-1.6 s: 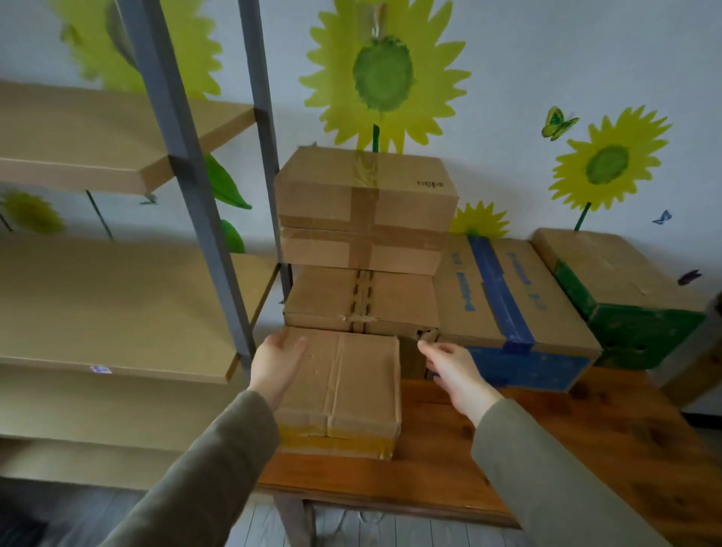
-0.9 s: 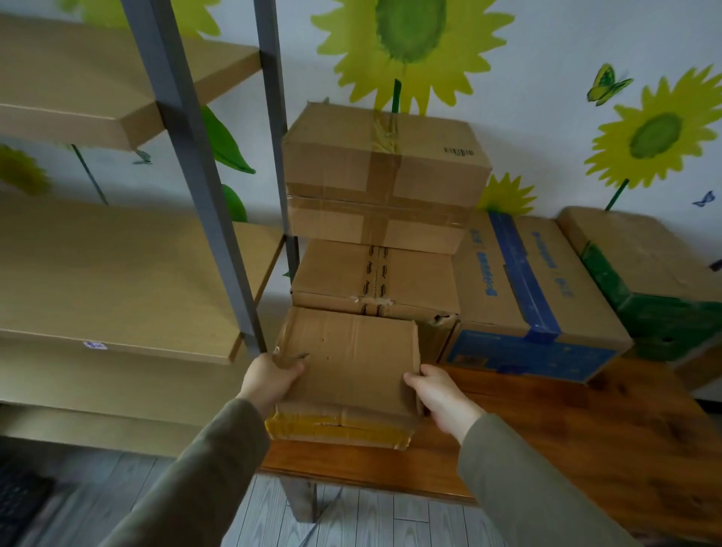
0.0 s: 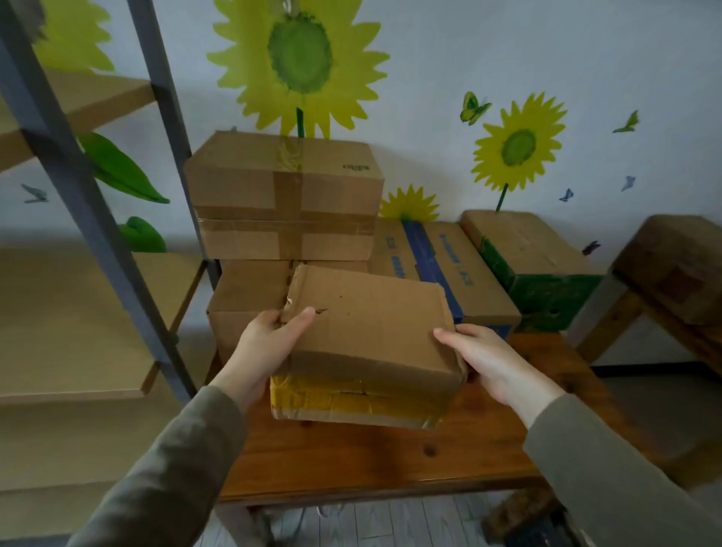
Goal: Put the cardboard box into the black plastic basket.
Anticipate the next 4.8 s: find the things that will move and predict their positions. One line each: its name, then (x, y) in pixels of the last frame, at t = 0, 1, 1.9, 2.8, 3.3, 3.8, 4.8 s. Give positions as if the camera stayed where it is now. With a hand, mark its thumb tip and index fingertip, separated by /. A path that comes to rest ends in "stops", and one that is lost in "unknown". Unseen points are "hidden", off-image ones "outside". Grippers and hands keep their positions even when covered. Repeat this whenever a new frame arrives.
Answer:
brown cardboard box with yellow tape: (367, 346) (533, 298) (557, 275) (554, 260) (554, 252) (562, 260) (544, 258)
left hand: (312, 303)/(301, 307) (471, 295)/(451, 298) (500, 241)/(472, 241) (488, 241)/(457, 244) (484, 247)/(448, 236) (487, 265)/(446, 237) (486, 265)/(454, 261)
right hand: (431, 327)/(435, 329) (566, 293)/(562, 283) (574, 279)/(573, 259) (587, 265)/(570, 257) (587, 259)/(577, 252) (624, 233)/(590, 237) (591, 236)/(586, 233)

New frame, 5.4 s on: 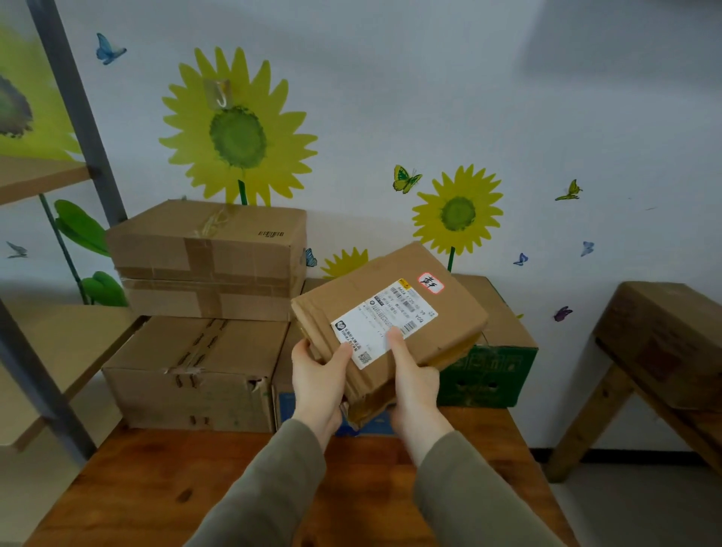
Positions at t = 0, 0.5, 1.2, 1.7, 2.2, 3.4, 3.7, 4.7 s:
brown cardboard box with yellow tape: (389, 330) (392, 325) (420, 344) (514, 441) outside outside outside outside
left hand: (348, 342)/(319, 332) (340, 306)/(318, 310) (382, 340)/(372, 339) (474, 410)/(457, 405) outside outside outside outside
right hand: (387, 329)/(404, 349) (411, 328)/(418, 332) (444, 342)/(451, 341) (544, 449)/(544, 450) outside outside outside outside

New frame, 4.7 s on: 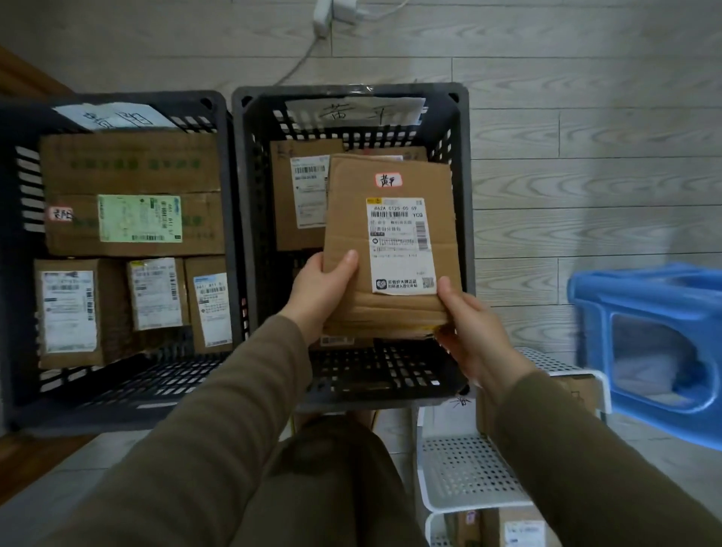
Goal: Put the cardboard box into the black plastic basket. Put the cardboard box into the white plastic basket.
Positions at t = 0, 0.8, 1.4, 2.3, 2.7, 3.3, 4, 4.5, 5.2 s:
brown cardboard box with yellow tape: (390, 246) (399, 180) (396, 183) (385, 247) (385, 247) hidden hidden hidden hidden
left hand: (357, 250)/(345, 253) (375, 209)/(361, 199) (357, 210)/(330, 210) unknown
right hand: (436, 280)/(426, 291) (432, 219)/(429, 233) (417, 232)/(420, 243) unknown

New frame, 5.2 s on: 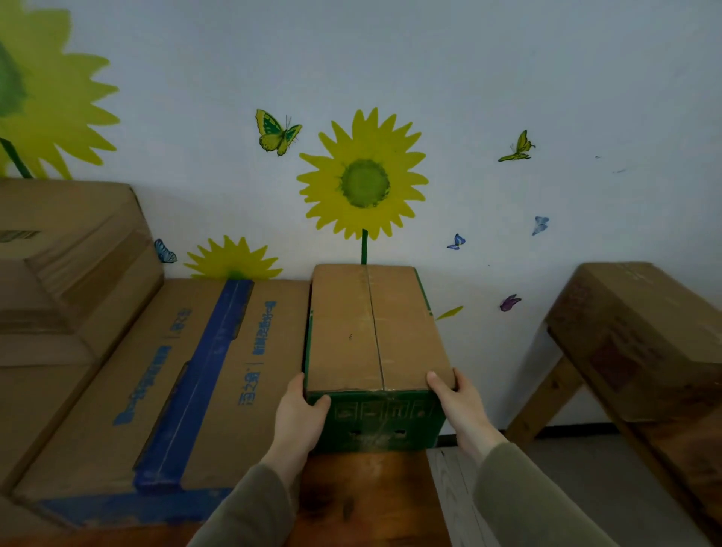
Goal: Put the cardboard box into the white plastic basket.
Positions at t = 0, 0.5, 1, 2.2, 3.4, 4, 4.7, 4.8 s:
green and brown cardboard fruit box: (376, 355) (389, 396) (420, 509) (420, 486) (413, 514) (418, 526) outside outside
left hand: (323, 398)/(303, 375) (339, 457)/(320, 434) outside/(314, 512) (297, 492)/(301, 471) (308, 517)/(309, 467) (311, 541)/(314, 524) (361, 543)/(362, 527) outside
right hand: (428, 372)/(439, 370) (453, 426)/(456, 416) (562, 537)/(559, 483) (597, 523)/(540, 481) (598, 499)/(562, 479) outside/(572, 497) outside outside

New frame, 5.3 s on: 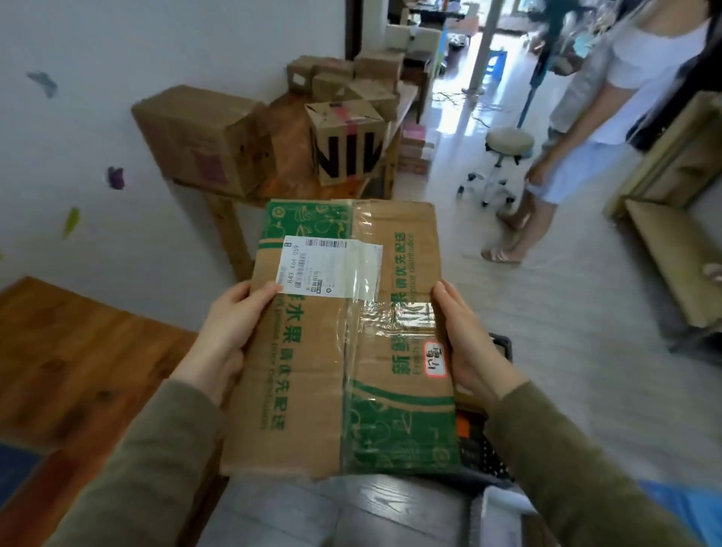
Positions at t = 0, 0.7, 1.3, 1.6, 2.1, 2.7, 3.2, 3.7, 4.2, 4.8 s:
green and brown cardboard fruit box: (346, 336) (631, 457) outside outside outside outside outside outside outside outside
left hand: (280, 280)/(281, 285) (589, 372)/(579, 372) (709, 453)/(697, 446) (713, 496)/(701, 487) outside outside outside outside outside outside
right hand: (429, 285)/(414, 278) outside/(721, 460) outside outside outside outside outside outside outside outside

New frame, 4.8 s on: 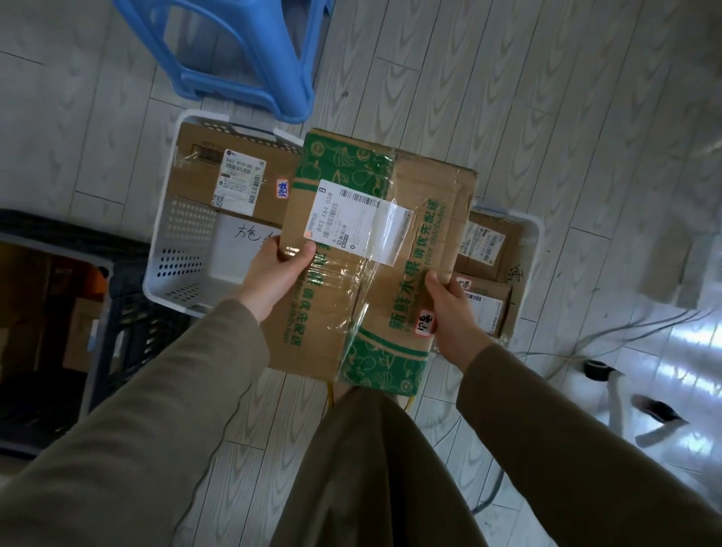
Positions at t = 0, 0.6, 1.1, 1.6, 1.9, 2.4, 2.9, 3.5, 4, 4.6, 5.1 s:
green and brown cardboard fruit box: (370, 262) (367, 260) (369, 264) (368, 261) (366, 264) (524, 295) (560, 310) (539, 285) (529, 284) (529, 287) (562, 305)
left hand: (319, 240)/(307, 237) (312, 266)/(303, 243) (315, 264)/(305, 249) (309, 252)/(301, 244) (304, 253)/(300, 245) (464, 284)/(447, 268) (508, 302)/(500, 286) (495, 277)/(485, 265) (487, 280)/(475, 273) (481, 281)/(472, 283) (522, 314)/(498, 296)
right hand: (426, 275)/(420, 271) (417, 300)/(416, 283) (419, 300)/(415, 288) (429, 291)/(416, 289) (429, 302)/(419, 298) (597, 329)/(581, 327) (615, 338)/(601, 336) (583, 308)/(575, 308) (577, 310)/(570, 308) (571, 328)/(566, 327) (593, 364)/(581, 360)

